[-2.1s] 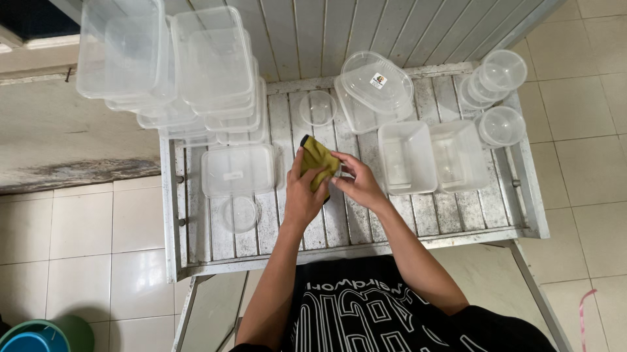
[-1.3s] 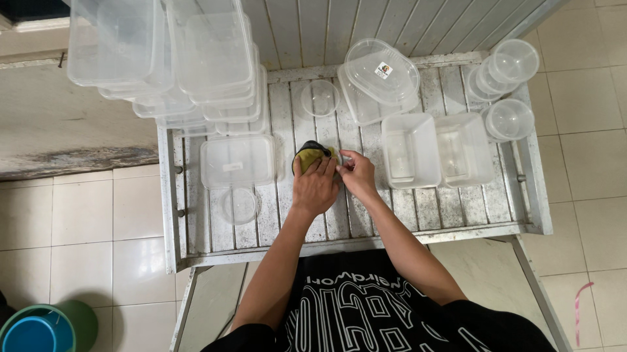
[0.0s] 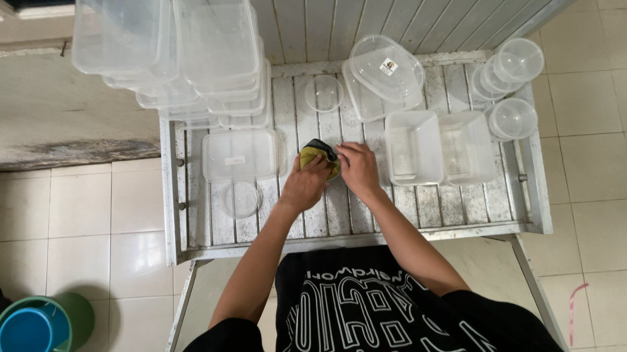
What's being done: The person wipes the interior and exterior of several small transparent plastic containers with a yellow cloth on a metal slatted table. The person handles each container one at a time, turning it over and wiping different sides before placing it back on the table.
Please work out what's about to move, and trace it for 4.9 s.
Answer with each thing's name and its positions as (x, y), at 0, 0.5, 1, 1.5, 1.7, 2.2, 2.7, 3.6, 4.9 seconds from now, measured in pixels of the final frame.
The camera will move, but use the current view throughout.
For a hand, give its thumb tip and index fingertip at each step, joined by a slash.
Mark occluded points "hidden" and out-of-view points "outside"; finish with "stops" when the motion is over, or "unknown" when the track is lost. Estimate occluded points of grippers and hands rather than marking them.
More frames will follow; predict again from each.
yellow cloth with black trim: (316, 156) (315, 157) (307, 132) (318, 134) (312, 150) (320, 131) (321, 165) (321, 166) (311, 167)
small round clear container: (328, 161) (327, 161) (330, 152) (327, 154) (326, 147) (332, 149) (325, 147) (328, 153) (325, 153)
left hand: (326, 187)/(330, 170) (325, 177)/(324, 166) (304, 146)/(303, 147) (326, 146)/(313, 122) (301, 139)/(308, 125) (332, 157)/(333, 131) (303, 136)/(313, 121) (308, 136)/(319, 123) (296, 132)/(307, 130)
right hand: (339, 155)/(336, 147) (339, 168)/(336, 164) (339, 151)/(336, 148) (336, 153)/(327, 150) (341, 144)/(332, 142) (338, 149)/(332, 146) (342, 149)/(334, 146) (335, 156)/(329, 153) (338, 156)/(334, 156)

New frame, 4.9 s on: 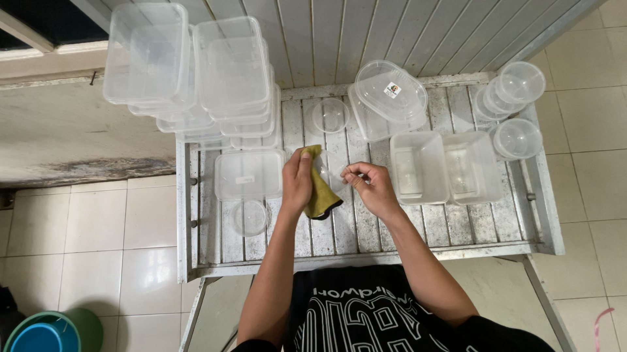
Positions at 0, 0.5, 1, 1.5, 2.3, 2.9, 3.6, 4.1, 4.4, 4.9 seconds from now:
yellow cloth with black trim: (319, 186) (316, 167) (321, 141) (320, 146) (346, 158) (489, 129) (518, 123) (523, 113) (462, 123) (298, 182)
small round clear container: (332, 171) (337, 123) (330, 114) (329, 117) (333, 114) stops
small round clear container: (518, 85) (518, 85) (518, 85) (518, 85) (518, 85) (518, 85) (532, 94) (556, 79) (480, 86) (359, 151)
small round clear lid: (522, 81) (522, 81) (522, 81) (522, 81) (522, 81) (522, 81) (530, 92) (546, 76) (469, 83) (356, 147)
left hand: (305, 153)/(316, 150) (299, 142)/(300, 133) (312, 120)/(311, 107) (312, 128)/(305, 112) (340, 145)/(339, 135) (487, 105)/(481, 95) (521, 99)/(512, 91) (524, 90)/(515, 84) (461, 99)/(451, 90) (323, 165)/(317, 154)
right hand: (345, 176)/(341, 176) (346, 140)/(340, 136) (340, 126)/(333, 120) (340, 130)/(334, 120) (364, 152)/(364, 136) (525, 120)/(551, 91) (545, 109)/(553, 99) (575, 91)/(590, 85) (495, 105)/(509, 99) (360, 167)/(365, 163)

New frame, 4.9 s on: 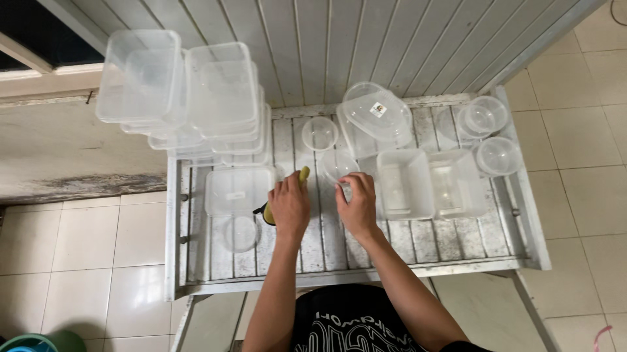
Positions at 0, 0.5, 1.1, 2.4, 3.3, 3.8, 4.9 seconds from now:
yellow cloth with black trim: (279, 200) (281, 203) (283, 204) (283, 204) (283, 204) (293, 201) (305, 183)
small round clear container: (339, 169) (327, 185) (316, 184) (327, 181) (338, 187) (336, 184) hidden
small round clear lid: (338, 165) (329, 180) (319, 180) (342, 178) (352, 166) (336, 170) (320, 181)
left hand: (303, 184)/(297, 173) (308, 195)/(302, 181) (330, 197)/(303, 165) (332, 191)/(319, 165) (325, 181)/(318, 177) (318, 205)/(310, 194) (307, 175)/(302, 170)
right hand: (337, 186)/(342, 181) (330, 194)/(335, 191) (327, 186)/(327, 179) (341, 178)/(344, 171) (366, 168)/(368, 167) (351, 176)/(353, 175) (322, 187)/(318, 178)

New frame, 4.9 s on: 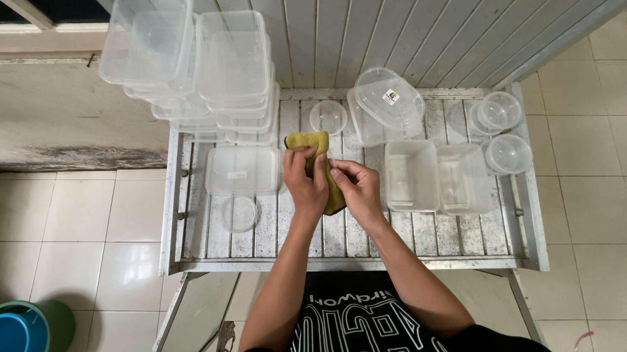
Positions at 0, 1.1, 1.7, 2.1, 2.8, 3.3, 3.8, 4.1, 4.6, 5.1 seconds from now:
yellow cloth with black trim: (316, 164) (327, 168) (326, 159) (328, 165) (325, 172) (326, 164) (326, 165) (329, 164) (327, 172) (333, 167)
small round clear lid: (327, 166) (338, 152) (340, 156) (340, 143) (337, 155) (337, 154) (336, 152) (333, 142) (340, 158) (328, 145)
left hand: (320, 155)/(316, 150) (324, 150)/(321, 142) (332, 155)/(329, 145) (331, 164)/(328, 159) (320, 153)/(317, 152) (338, 169)/(334, 164) (330, 169)/(326, 165) (337, 169)/(332, 165) (323, 156)/(319, 154) (347, 170)/(341, 165)
right hand: (333, 170)/(329, 161) (354, 156)/(348, 149) (343, 167)/(337, 163) (356, 159)/(351, 153) (348, 166)/(343, 159) (345, 166)/(338, 167) (353, 164)/(348, 161) (344, 169)/(339, 168) (351, 165)/(347, 160) (355, 162)/(349, 164)

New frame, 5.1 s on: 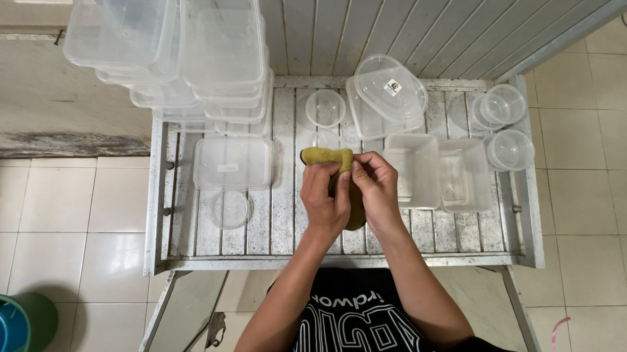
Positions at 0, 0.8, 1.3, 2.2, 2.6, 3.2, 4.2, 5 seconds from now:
yellow cloth with black trim: (331, 167) (325, 161) (319, 178) (328, 143) (333, 159) (345, 155) (320, 214) (192, 245)
small round clear lid: (326, 144) (327, 144) (321, 154) (338, 155) (346, 155) hidden (328, 188) (213, 220)
left hand: (346, 171)/(340, 167) (330, 167)/(327, 164) (312, 162)/(305, 163) (347, 167)/(348, 152) (337, 156)/(327, 126) (356, 160)/(353, 136) (316, 196)/(312, 181) (187, 226)/(177, 214)
right hand: (354, 162)/(348, 164) (342, 162)/(340, 159) (337, 171)/(336, 153) (349, 160)/(345, 160) (357, 160)/(353, 154) (355, 166)/(351, 167) (338, 189)/(331, 183) (228, 215)/(232, 207)

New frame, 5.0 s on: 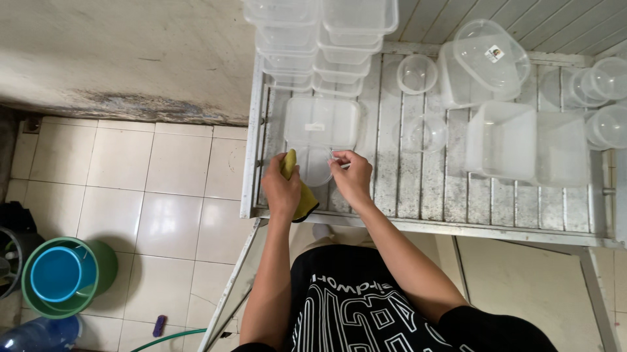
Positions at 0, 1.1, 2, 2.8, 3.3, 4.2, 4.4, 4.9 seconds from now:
yellow cloth with black trim: (298, 186) (291, 188) (422, 143) (423, 108) (427, 109) (425, 115) (425, 116) (417, 117)
small round clear container: (426, 133) (426, 133) (426, 133) (439, 132) stops
left hand: (296, 167)/(286, 155) (292, 169)/(284, 159) (419, 120)/(416, 100) (445, 121)/(444, 114) (449, 133)/(443, 123) (431, 147)/(426, 139) (435, 142)/(432, 141) (434, 134)/(439, 118)
right hand: (331, 162)/(333, 155) (329, 167)/(334, 161) (439, 137)/(439, 123) (435, 149)/(450, 114) (439, 143)/(448, 106) (445, 152)/(445, 112) (448, 149)/(447, 110) (446, 147)/(448, 106)

